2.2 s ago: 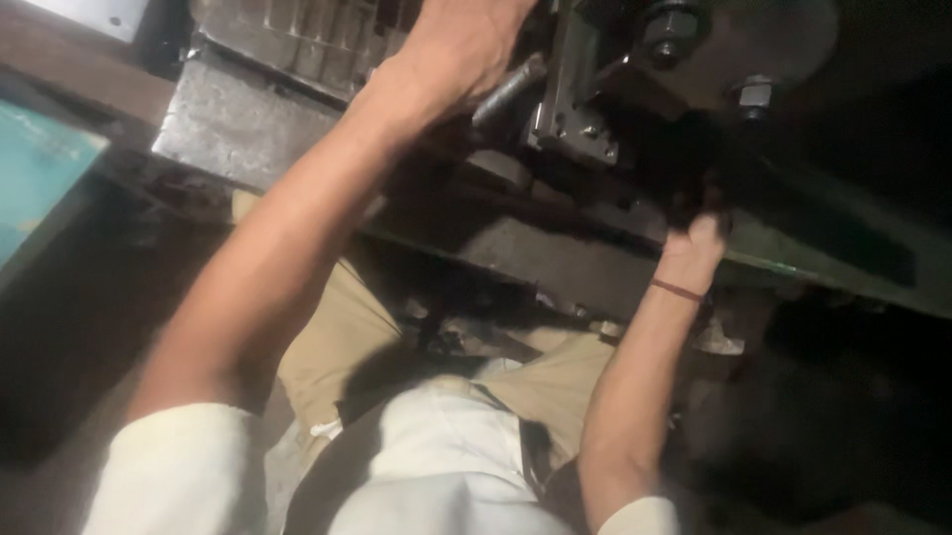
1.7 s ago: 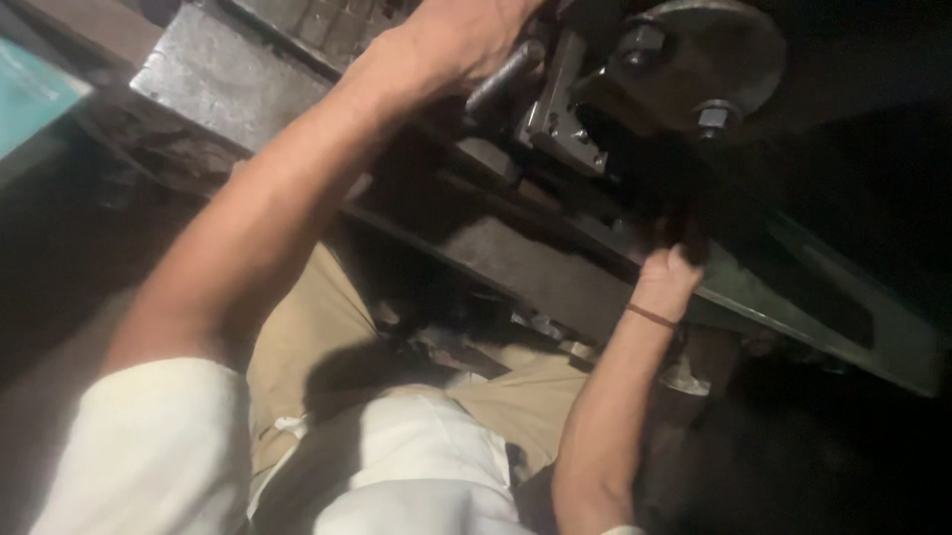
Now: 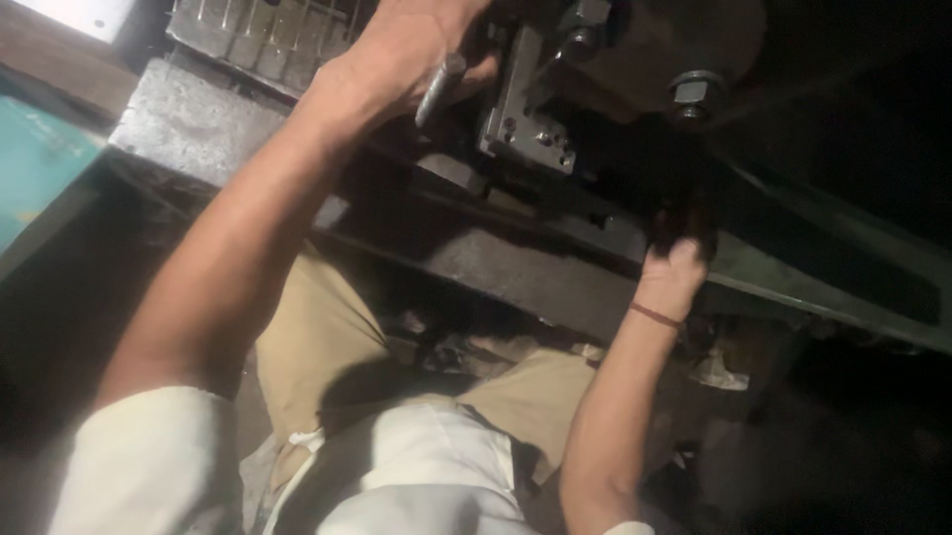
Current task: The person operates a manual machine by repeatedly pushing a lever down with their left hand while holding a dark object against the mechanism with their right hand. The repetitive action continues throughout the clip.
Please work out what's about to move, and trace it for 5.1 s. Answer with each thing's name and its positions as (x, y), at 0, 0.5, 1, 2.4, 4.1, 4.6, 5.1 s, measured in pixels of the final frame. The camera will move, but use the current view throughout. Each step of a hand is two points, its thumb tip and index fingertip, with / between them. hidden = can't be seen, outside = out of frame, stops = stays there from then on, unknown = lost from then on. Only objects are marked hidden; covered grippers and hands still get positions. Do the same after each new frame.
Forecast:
metal wire grid: hidden (280, 46) (278, 35) (283, 23) (270, 31) (273, 42) (276, 47)
right hand: (704, 218)/(707, 199) (705, 204)/(697, 181) (715, 220)/(710, 197) (701, 204)/(700, 186) (726, 227)/(724, 201) (723, 203)/(718, 178) (705, 204)/(701, 182)

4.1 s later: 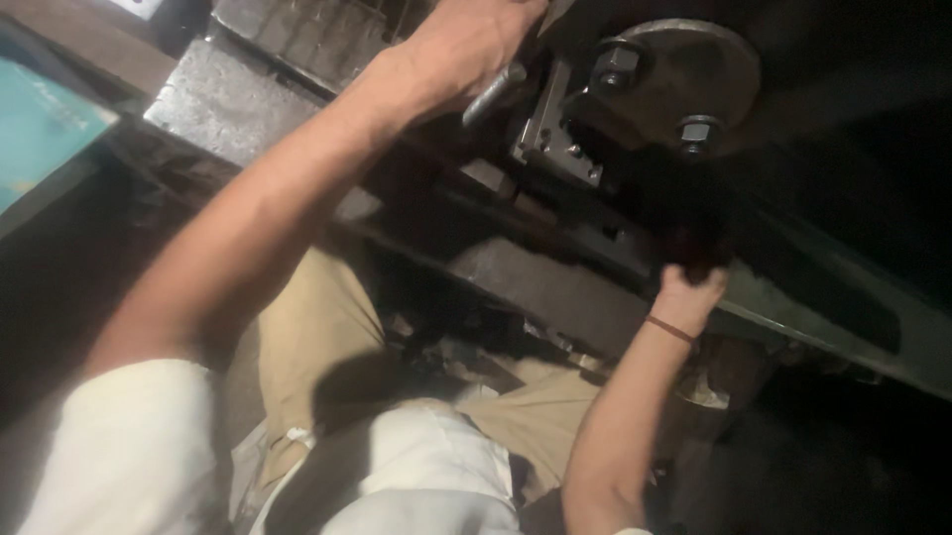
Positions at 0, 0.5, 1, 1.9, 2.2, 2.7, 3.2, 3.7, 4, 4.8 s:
metal wire grid: (320, 30) (320, 40) (324, 45) (318, 46) (325, 46) (326, 44) (324, 48) (323, 53) (328, 41) (321, 34)
left hand: (519, 52)/(534, 20) (515, 73)/(531, 22) (536, 80)/(538, 26) (525, 69)/(512, 44) (524, 75)/(514, 46) (534, 78)/(535, 36) (536, 66)/(534, 30) (528, 69)/(524, 40) (531, 77)/(521, 43) (530, 79)/(531, 24)
right hand: (723, 247)/(722, 222) (724, 223)/(719, 200) (706, 224)/(701, 203) (700, 214)/(694, 193) (703, 216)/(705, 197) (726, 236)/(723, 215) (725, 228)/(718, 201) (709, 222)/(706, 202) (705, 223)/(700, 204) (692, 218)/(693, 199)

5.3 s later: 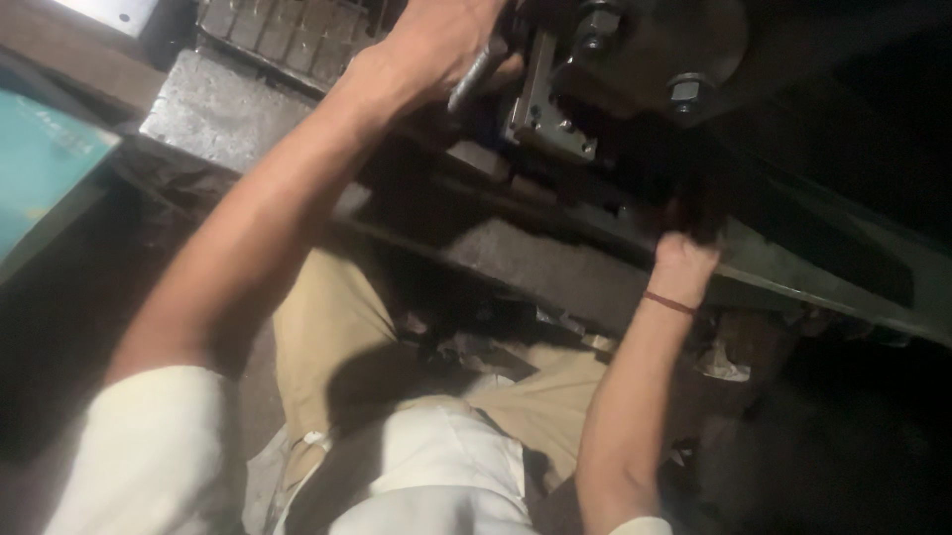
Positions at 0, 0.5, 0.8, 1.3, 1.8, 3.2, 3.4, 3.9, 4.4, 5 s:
left hand: (512, 60)/(513, 8) (509, 49)/(519, 3) (503, 50)/(509, 4) (516, 58)/(501, 38) (520, 65)/(493, 40) (517, 70)/(515, 11) (497, 44)/(502, 11) (504, 59)/(492, 37) (516, 67)/(495, 57) (517, 65)/(496, 28)
right hand: (722, 206)/(717, 183) (748, 213)/(740, 183) (731, 201)/(725, 177) (717, 193)/(715, 179) (713, 192)/(709, 172) (749, 216)/(743, 185) (748, 213)/(742, 181) (717, 204)/(715, 184) (718, 199)/(717, 183) (700, 204)/(706, 181)

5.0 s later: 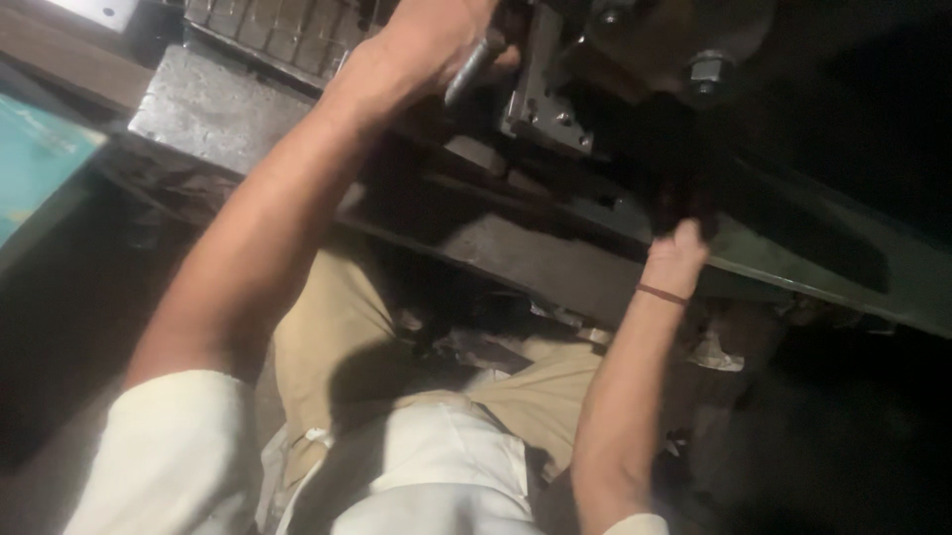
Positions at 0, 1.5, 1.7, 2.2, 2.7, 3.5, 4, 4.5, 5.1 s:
left hand: (511, 54)/(489, 16) (502, 19)/outside (498, 29)/(495, 10) (502, 48)/(486, 34) (512, 53)/(486, 37) (508, 49)/outside (511, 45)/outside (506, 40)/outside (529, 53)/(507, 21)
right hand: (695, 195)/(701, 172) (718, 192)/(722, 171) (714, 192)/(712, 174) (712, 184)/(710, 164) (709, 195)/(704, 172) (745, 208)/(743, 183) (729, 198)/(728, 174) (717, 188)/(714, 166) (712, 187)/(710, 166)

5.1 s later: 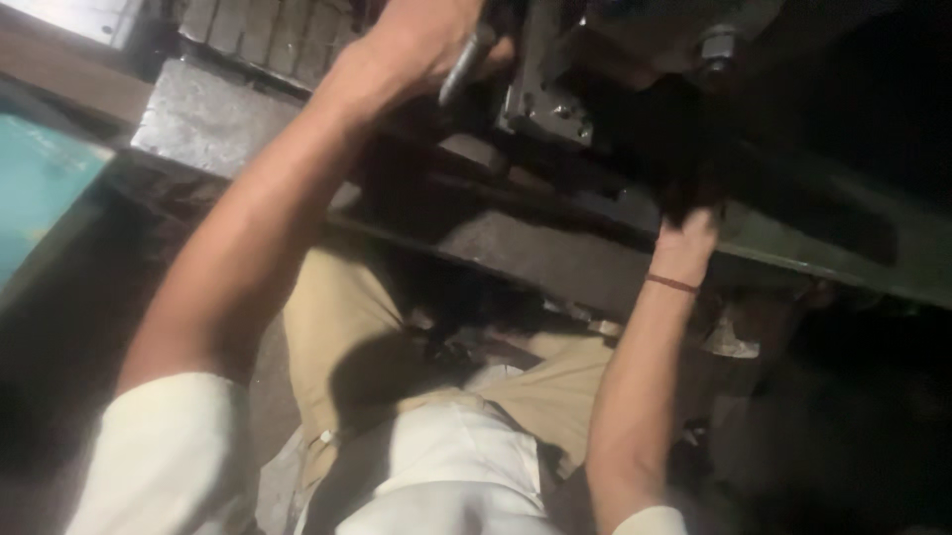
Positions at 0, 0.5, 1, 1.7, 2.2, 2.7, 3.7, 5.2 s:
metal wire grid: (271, 36) (262, 38) (255, 31) (250, 47) (261, 39) (232, 26) hidden (226, 38)
left hand: (508, 46)/(484, 14) (491, 45)/(462, 33) (485, 48)/outside (494, 50)/outside (500, 47)/outside (498, 46)/(477, 3) unknown
right hand: (713, 170)/(710, 149) (718, 173)/(712, 150) (741, 189)/(735, 168) (726, 177)/(723, 155) (718, 183)/(718, 156) (716, 169)/(712, 151) (745, 184)/(736, 159) (725, 173)/(715, 144)

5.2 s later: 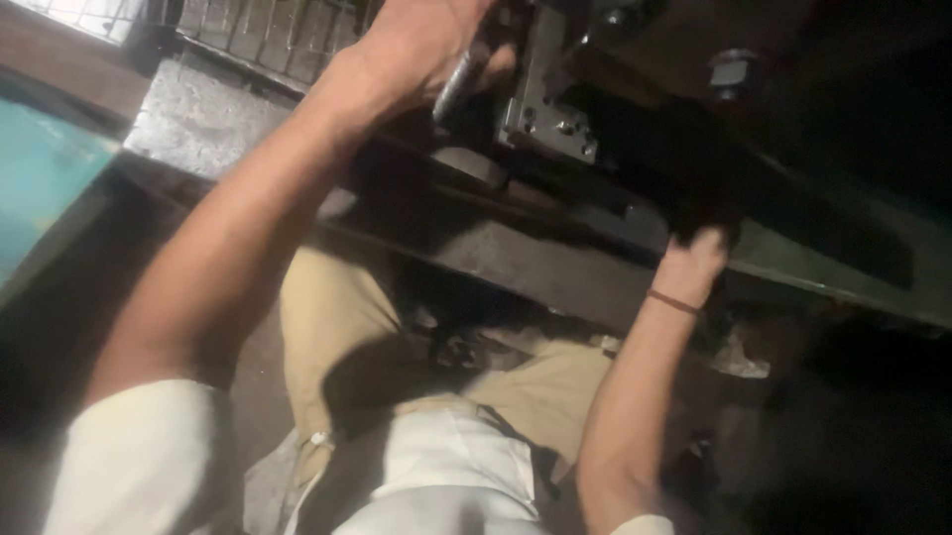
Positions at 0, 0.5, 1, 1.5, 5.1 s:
metal wire grid: (245, 33) (270, 45) (253, 31) (231, 31) hidden
left hand: (507, 54)/(498, 1) (518, 46)/outside (515, 55)/outside (517, 61)/outside unknown
right hand: (741, 190)/(732, 160) (736, 191)/(733, 160) (727, 201)/(734, 180) (762, 208)/(758, 178) (746, 206)/(740, 171)

